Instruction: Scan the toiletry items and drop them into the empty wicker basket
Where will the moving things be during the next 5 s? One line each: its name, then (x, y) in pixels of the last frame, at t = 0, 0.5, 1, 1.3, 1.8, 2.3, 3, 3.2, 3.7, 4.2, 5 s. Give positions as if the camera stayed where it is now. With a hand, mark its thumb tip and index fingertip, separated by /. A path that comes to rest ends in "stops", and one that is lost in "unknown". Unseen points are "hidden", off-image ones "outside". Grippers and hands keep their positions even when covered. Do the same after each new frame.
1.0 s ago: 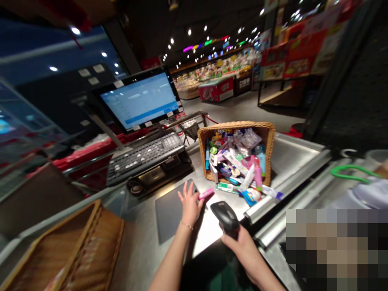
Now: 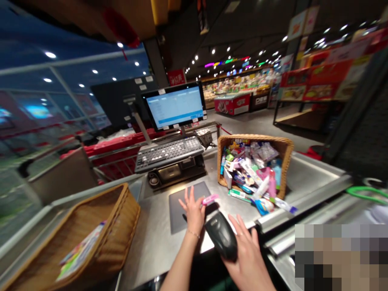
black handheld barcode scanner: (222, 236) (213, 239) (212, 241) (212, 240) (208, 241) (206, 241) (199, 243) (197, 244) (193, 245) (187, 247) (178, 249)
small pink toiletry pack: (210, 200) (199, 197) (196, 198) (195, 198) (193, 198) (189, 199) (182, 200) (180, 201) (174, 203) (167, 204) (159, 206)
left hand: (203, 203)/(206, 201) (190, 203)/(193, 198) (187, 205)/(190, 200) (186, 206)/(189, 200) (184, 205)/(187, 200) (180, 206)/(183, 201) (173, 207)/(176, 203) (171, 208)/(174, 203) (166, 210)/(169, 205) (159, 212)/(163, 207) (148, 215)/(152, 210)
right hand: (229, 249)/(223, 221) (220, 253)/(213, 224) (218, 252)/(214, 222) (218, 252)/(212, 223) (216, 252)/(211, 222) (212, 253)/(208, 223) (205, 254)/(200, 225) (203, 254)/(199, 226) (200, 256)/(193, 230) (195, 259)/(186, 232) (185, 259)/(177, 234)

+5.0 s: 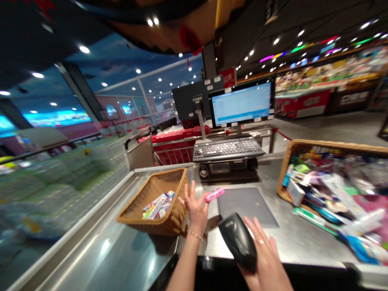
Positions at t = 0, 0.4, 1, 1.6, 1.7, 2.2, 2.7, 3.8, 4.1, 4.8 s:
black handheld barcode scanner: (238, 241) (234, 240) (229, 238) (223, 237) (221, 236) (215, 240) (211, 243) (209, 245) (210, 245) (216, 243)
small pink toiletry pack: (215, 195) (211, 194) (206, 192) (201, 191) (200, 191) (195, 192) (191, 190) (173, 193) (170, 201) (166, 205)
left hand: (205, 199)/(208, 196) (201, 199)/(205, 196) (197, 197)/(201, 193) (190, 197)/(194, 193) (189, 197)/(193, 192) (185, 198)/(188, 194) (179, 198)/(184, 193) (164, 202)/(167, 197) (167, 201)/(165, 196) (178, 199)/(176, 194)
right hand: (246, 255)/(237, 226) (244, 255)/(233, 226) (241, 253)/(231, 224) (233, 249)/(225, 220) (232, 249)/(224, 219) (225, 251)/(218, 221) (222, 253)/(214, 223) (219, 256)/(210, 226) (219, 256)/(211, 226) (225, 255)/(220, 225)

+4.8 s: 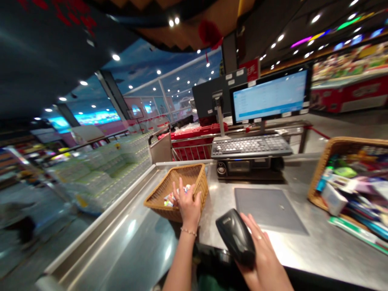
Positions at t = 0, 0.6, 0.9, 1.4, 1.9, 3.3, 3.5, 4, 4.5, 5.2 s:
black handheld barcode scanner: (236, 237) (247, 237) (250, 238) (258, 238) (265, 240) (295, 248) (300, 249) (314, 253) (339, 259) (381, 277)
left hand: (197, 192)/(195, 187) (209, 192)/(208, 186) (214, 192)/(212, 187) (223, 193)/(222, 187) (230, 193)/(230, 187) (258, 196)/(258, 190) (263, 198)/(263, 191) (280, 201)/(281, 193) (300, 207)/(300, 200) (332, 220)/(334, 211)
right hand: (245, 250)/(240, 220) (257, 253)/(251, 220) (259, 252)/(254, 220) (265, 251)/(261, 222) (272, 252)/(269, 222) (298, 260)/(301, 228) (304, 262)/(308, 231) (318, 267)/(325, 236) (340, 272)/(351, 243) (376, 285)/outside

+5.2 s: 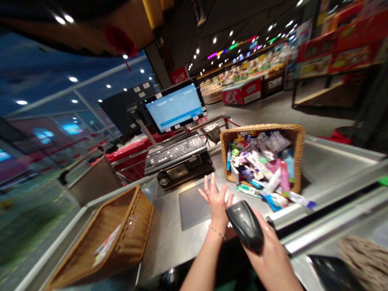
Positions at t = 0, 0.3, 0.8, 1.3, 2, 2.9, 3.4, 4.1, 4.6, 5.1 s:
black handheld barcode scanner: (246, 226) (254, 226) (265, 228) (268, 227) (261, 225) (244, 230) (228, 230) (216, 224) stops
green and white toothpaste box: (247, 190) (247, 190) (247, 190) (247, 190) (252, 195) (231, 197) (216, 196) (208, 196) (204, 197) (202, 196)
left hand: (230, 194)/(229, 187) (236, 195)/(237, 187) (254, 197)/(251, 191) (255, 199)/(249, 188) (251, 199)/(246, 193) (224, 204)/(222, 197) (208, 202)/(207, 195) (199, 203)/(199, 195) (195, 203)/(195, 196) (193, 203)/(193, 196)
right hand: (245, 232)/(248, 210) (254, 231)/(258, 210) (263, 232)/(269, 211) (266, 233)/(272, 212) (260, 230)/(264, 212) (244, 237)/(245, 217) (230, 240)/(229, 218) (225, 235)/(216, 216) (224, 237)/(216, 216) (222, 238)/(215, 216)

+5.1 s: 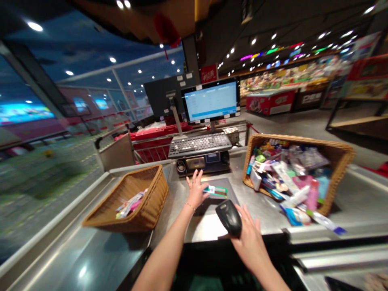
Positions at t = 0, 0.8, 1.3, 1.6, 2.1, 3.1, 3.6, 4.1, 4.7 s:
black handheld barcode scanner: (229, 218) (220, 218) (215, 217) (213, 217) (208, 218) (196, 215) (190, 214) (184, 215) (177, 215)
green and white toothpaste box: (216, 191) (210, 188) (204, 188) (201, 187) (197, 186) (189, 183) (184, 182) (179, 182) (172, 181)
left hand: (207, 194)/(209, 187) (201, 192)/(203, 185) (195, 192)/(196, 186) (193, 192)/(194, 186) (189, 191)/(190, 185) (180, 189)/(181, 182) (175, 188)/(176, 181) (170, 188)/(170, 181) (163, 189)/(163, 181)
right hand: (236, 231)/(231, 210) (230, 232)/(220, 211) (225, 231)/(216, 211) (223, 231)/(213, 212) (219, 230)/(208, 210) (207, 225)/(197, 205) (201, 225)/(190, 204) (194, 226)/(184, 206) (189, 226)/(178, 204)

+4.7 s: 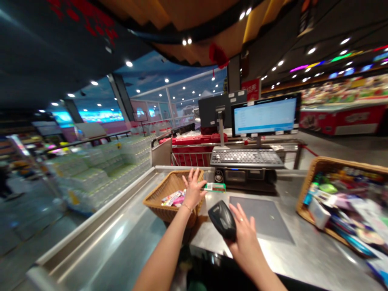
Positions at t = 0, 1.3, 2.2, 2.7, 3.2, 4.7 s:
black handheld barcode scanner: (222, 221) (210, 219) (208, 220) (208, 220) (212, 219) (229, 220)
green and white toothpaste box: (215, 187) (201, 187) (190, 185) (185, 196) stops
left hand: (206, 191)/(207, 185) (193, 192)/(194, 186) (184, 192)/(184, 186) (185, 191)/(184, 184) (191, 190)/(191, 182) (216, 193)/(215, 184)
right hand: (234, 236)/(223, 210) (221, 233)/(211, 209) (218, 234)/(208, 210) (218, 234)/(208, 210) (222, 232)/(212, 209) (239, 233)/(230, 212)

